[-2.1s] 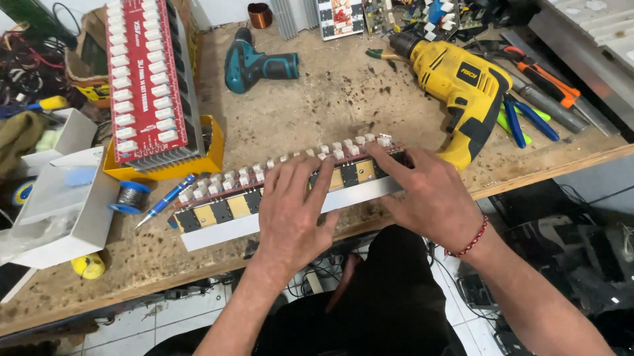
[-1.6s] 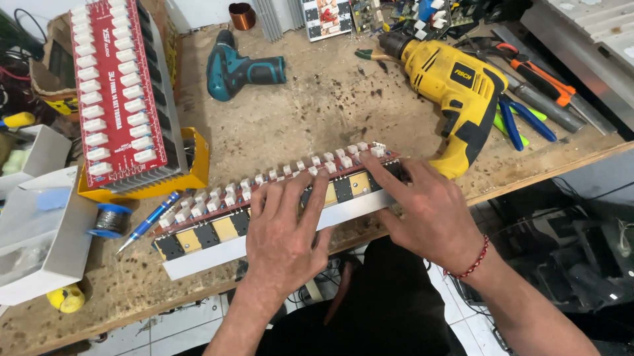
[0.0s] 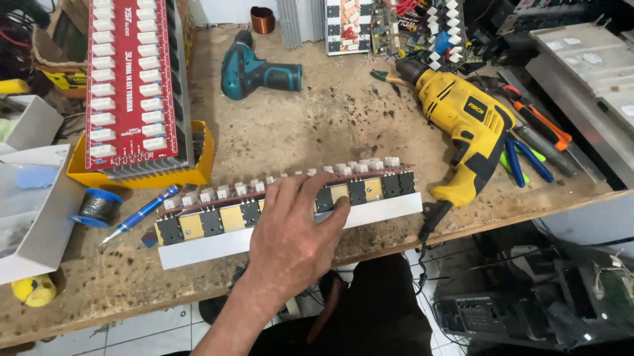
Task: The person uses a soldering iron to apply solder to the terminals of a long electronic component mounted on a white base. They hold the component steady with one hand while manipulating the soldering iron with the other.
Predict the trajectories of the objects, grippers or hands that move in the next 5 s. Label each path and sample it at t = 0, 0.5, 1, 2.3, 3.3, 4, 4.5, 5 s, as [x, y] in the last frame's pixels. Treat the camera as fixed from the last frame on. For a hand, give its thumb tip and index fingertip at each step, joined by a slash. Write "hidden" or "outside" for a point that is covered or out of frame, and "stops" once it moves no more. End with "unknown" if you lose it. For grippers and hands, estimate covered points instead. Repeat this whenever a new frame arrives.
orange-handled soldering iron: hidden [468, 208] [447, 205] [448, 201] [447, 200] [452, 202] stops
left hand: [339, 218]/[343, 200] [335, 227]/[341, 205] [330, 218]/[339, 202] [334, 222]/[342, 202] [328, 225]/[342, 202] stops

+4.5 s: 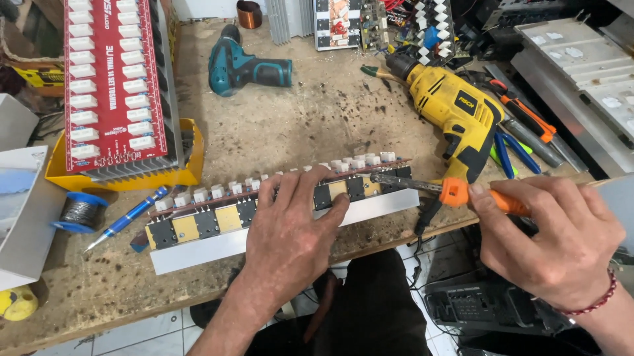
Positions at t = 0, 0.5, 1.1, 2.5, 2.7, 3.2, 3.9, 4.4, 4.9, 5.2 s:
long transistor circuit board on white metal heatsink: [281, 210] [282, 209] [283, 209] [287, 211] [287, 211] [288, 209] [289, 212] stops
orange-handled soldering iron: [454, 192] [454, 192] [455, 192] [460, 195] [461, 195] [462, 194] [469, 199] [473, 204] [465, 204] [461, 204]
left hand: [326, 219]/[341, 198] [325, 219]/[342, 198] [322, 219]/[342, 200] [330, 219]/[346, 201] [330, 216]/[348, 202] [327, 217]/[349, 199] [326, 215]/[350, 202] stops
right hand: [491, 200]/[475, 187] [499, 201]/[476, 187] [496, 197]/[475, 186] [505, 201]/[484, 191] [501, 196]/[483, 189] [506, 199]/[484, 187] [509, 204]/[491, 194] [503, 205]/[491, 198] [501, 202]/[486, 199] [505, 203]/[482, 199]

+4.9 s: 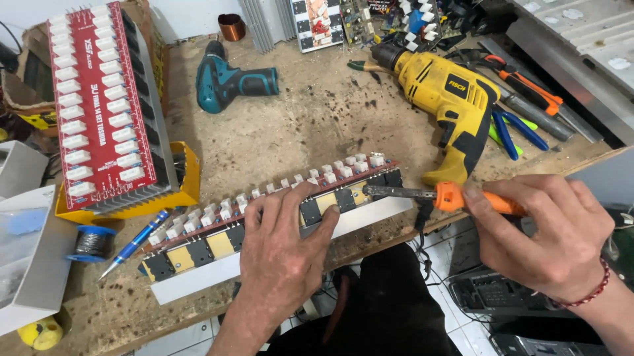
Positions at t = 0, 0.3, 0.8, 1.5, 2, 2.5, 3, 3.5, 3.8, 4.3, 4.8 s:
orange-handled soldering iron: [447, 197] [443, 198] [455, 190] [474, 189] [483, 182] [502, 183] [452, 177] [438, 191] [443, 189] [425, 170] [423, 169]
left hand: [315, 225]/[333, 210] [318, 223]/[331, 210] [316, 222]/[332, 209] [322, 231]/[335, 208] [323, 231]/[336, 209] [324, 234]/[336, 210] [327, 240]/[293, 192] [328, 234]/[298, 181] [326, 239]/[298, 186] [347, 228]/[350, 187] [359, 216]/[379, 180]
right hand: [484, 191]/[466, 190] [488, 192]/[462, 190] [496, 190]/[475, 180] [503, 186]/[497, 182] [510, 180]/[510, 176] [510, 190]/[526, 182] [422, 208]/[422, 199] [393, 206]/[402, 197] [394, 204]/[401, 198] [389, 197]/[402, 203] [390, 197]/[419, 213]

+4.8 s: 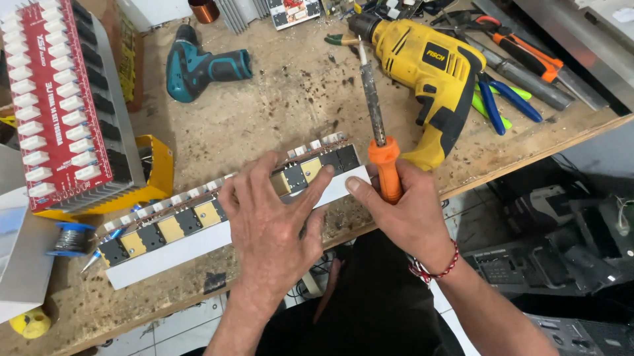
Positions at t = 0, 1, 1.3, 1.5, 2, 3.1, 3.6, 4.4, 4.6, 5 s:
orange-handled soldering iron: [383, 151] [431, 133] [428, 133] [425, 133] [425, 128] [426, 132] [424, 134] [418, 134] [419, 135] [428, 133]
right hand: [349, 183]/[380, 199] [463, 142]/[450, 112] [463, 140]/[447, 113] [459, 138]/[445, 113] [454, 134]/[442, 110] [455, 137]/[446, 117] [454, 136]/[444, 117] [452, 130]/[436, 116] [451, 134]/[435, 116] [459, 138]/[449, 116]

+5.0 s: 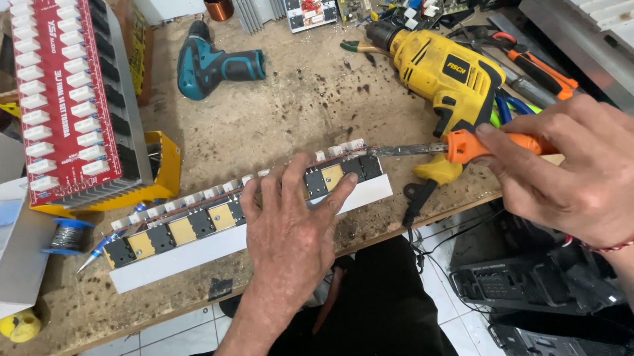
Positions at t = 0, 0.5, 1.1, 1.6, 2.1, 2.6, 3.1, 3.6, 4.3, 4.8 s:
orange-handled soldering iron: [460, 146] [476, 142] [488, 142] [498, 152] [493, 152] [491, 152] [491, 151] [492, 152] [487, 155] [486, 154]
left hand: [330, 205]/[353, 172] [329, 213]/[353, 173] [320, 210]/[357, 172] [306, 234]/[372, 174] [311, 234]/[373, 182] stops
right hand: [492, 153]/[483, 130] [505, 146]/[501, 126] [520, 148]/[515, 124] [541, 153]/[526, 135] [537, 153]/[521, 133] [532, 152]/[521, 135] [523, 155]/[519, 138] [535, 154]/[520, 136] [523, 156]/[516, 137] [516, 159]/[515, 136]

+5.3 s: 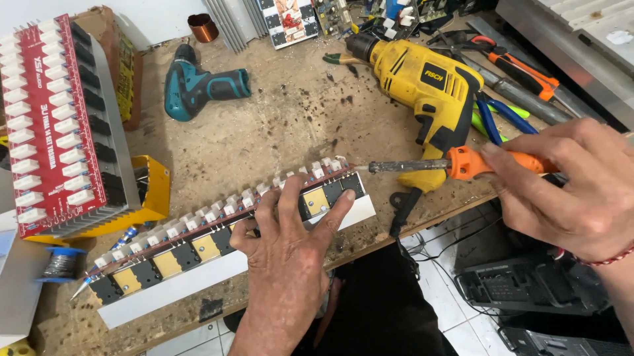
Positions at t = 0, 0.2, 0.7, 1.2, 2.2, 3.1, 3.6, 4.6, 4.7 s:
long transistor circuit board on white metal heatsink: [230, 240] [229, 241] [229, 241] [230, 241] [231, 241] [221, 255] [223, 258] [256, 240] [250, 241]
orange-handled soldering iron: [462, 163] [452, 168] [449, 166] [449, 165] [476, 168] [383, 167] [385, 177] stops
left hand: [292, 253]/[347, 197] [292, 254]/[348, 198] [291, 253]/[348, 196] [291, 252]/[348, 197] [294, 267]/[349, 200] [295, 252]/[284, 191] [291, 255]/[294, 198] [304, 251]/[346, 206] [302, 253]/[344, 204]
right hand: [496, 171]/[488, 149] [486, 166]/[478, 149] [479, 164]/[475, 148] [483, 166]/[477, 148] [509, 170]/[507, 157] [354, 201]/[368, 200] [351, 219]/[366, 205] [364, 213]/[369, 209] [361, 209]/[368, 207]

